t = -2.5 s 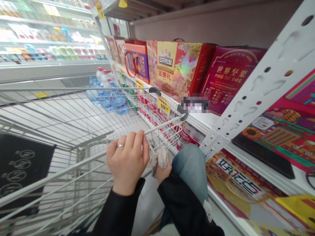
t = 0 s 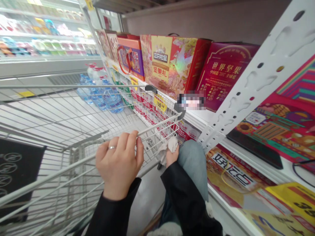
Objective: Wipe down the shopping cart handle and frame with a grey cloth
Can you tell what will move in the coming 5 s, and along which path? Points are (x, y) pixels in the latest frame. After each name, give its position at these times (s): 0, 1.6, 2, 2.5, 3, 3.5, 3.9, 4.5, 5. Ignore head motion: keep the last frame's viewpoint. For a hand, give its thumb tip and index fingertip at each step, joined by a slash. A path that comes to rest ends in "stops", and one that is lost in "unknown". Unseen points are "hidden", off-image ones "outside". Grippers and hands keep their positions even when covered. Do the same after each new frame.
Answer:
grey cloth: hidden (168, 136) (169, 144) (162, 151) (153, 153) (146, 152) (151, 163) (146, 168) (134, 180)
left hand: (140, 142)/(137, 134) (138, 144)/(136, 137) (138, 142)/(136, 135) (139, 146)/(137, 136) (139, 149)/(138, 137) (104, 164)/(100, 152) (108, 161)/(103, 150) (108, 166)/(106, 153) (144, 185)/(134, 174)

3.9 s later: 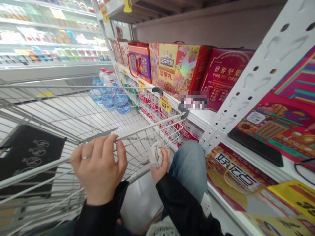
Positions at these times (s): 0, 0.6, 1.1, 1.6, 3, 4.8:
grey cloth: (156, 155) (151, 161) (141, 168) hidden (147, 166) (123, 149)
left hand: (121, 146)/(117, 136) (121, 150)/(120, 138) (149, 172)/(140, 164) unknown
right hand: (154, 158)/(159, 149) (153, 167)/(152, 156) (142, 188)/(145, 161) (154, 137)/(154, 117) (155, 127)/(145, 128) (143, 126)/(140, 132)

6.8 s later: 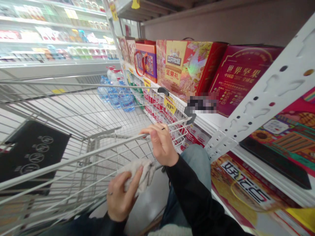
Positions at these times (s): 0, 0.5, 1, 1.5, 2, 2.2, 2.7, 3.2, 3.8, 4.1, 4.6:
grey cloth: (139, 174) (142, 171) (144, 166) (146, 160) (163, 162) (167, 142) (173, 145) (173, 148) (169, 153) (174, 140) (167, 151)
left hand: (132, 180)/(141, 169) (140, 175)/(152, 165) unknown
right hand: (152, 132)/(139, 137) (156, 137)/(138, 139) (159, 137)/(137, 139) (179, 127)/(162, 126) (187, 121)/(172, 122) (189, 118)/(175, 120) (197, 115)/(179, 117) (199, 112)/(180, 118) (199, 112)/(180, 118) (198, 112)/(180, 119) (196, 115)/(180, 119)

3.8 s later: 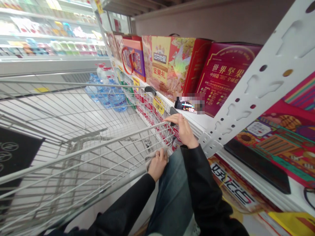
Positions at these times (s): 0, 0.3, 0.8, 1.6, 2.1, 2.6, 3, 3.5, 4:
grey cloth: (157, 157) (158, 146) (151, 157) (134, 144) (123, 152) (131, 165) (126, 172) (128, 168) (127, 168)
left hand: (162, 157)/(166, 153) (159, 152)/(169, 142) (152, 162)/(162, 152) (136, 155)/(146, 142) (132, 161)/(134, 150) (132, 171)/(138, 164) (126, 179)/(138, 168) (130, 173)/(141, 163) (131, 170)/(141, 159)
right hand: (181, 115)/(162, 122) (180, 116)/(162, 123) (178, 119)/(163, 123) (155, 129)/(143, 130) (135, 131)/(126, 138) (126, 137)/(114, 140) (127, 138)/(114, 141) (139, 133)/(125, 138) (148, 130)/(130, 136)

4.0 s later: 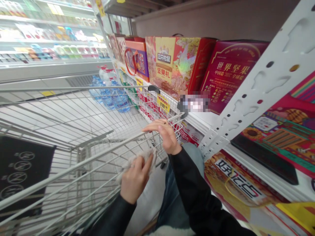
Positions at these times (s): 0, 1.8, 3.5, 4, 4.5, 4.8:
grey cloth: (138, 163) (136, 170) (122, 177) (127, 185) (118, 180) (125, 185)
left hand: (141, 166)/(151, 155) (140, 174)/(148, 163) (124, 189)/(133, 171) (132, 187)/(145, 174) (122, 185)/(131, 170) (126, 194)/(137, 180)
right hand: (159, 127)/(142, 133) (152, 141)/(136, 144) stops

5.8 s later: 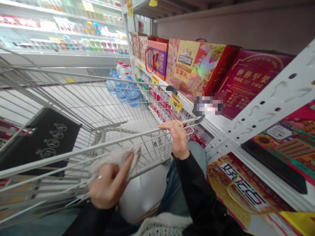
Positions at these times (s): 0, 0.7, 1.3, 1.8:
grey cloth: (116, 162) (107, 162) (95, 162) (95, 169)
right hand: (173, 129)/(158, 130) (173, 129)/(158, 130) (150, 135)/(136, 136) (136, 141)/(120, 140)

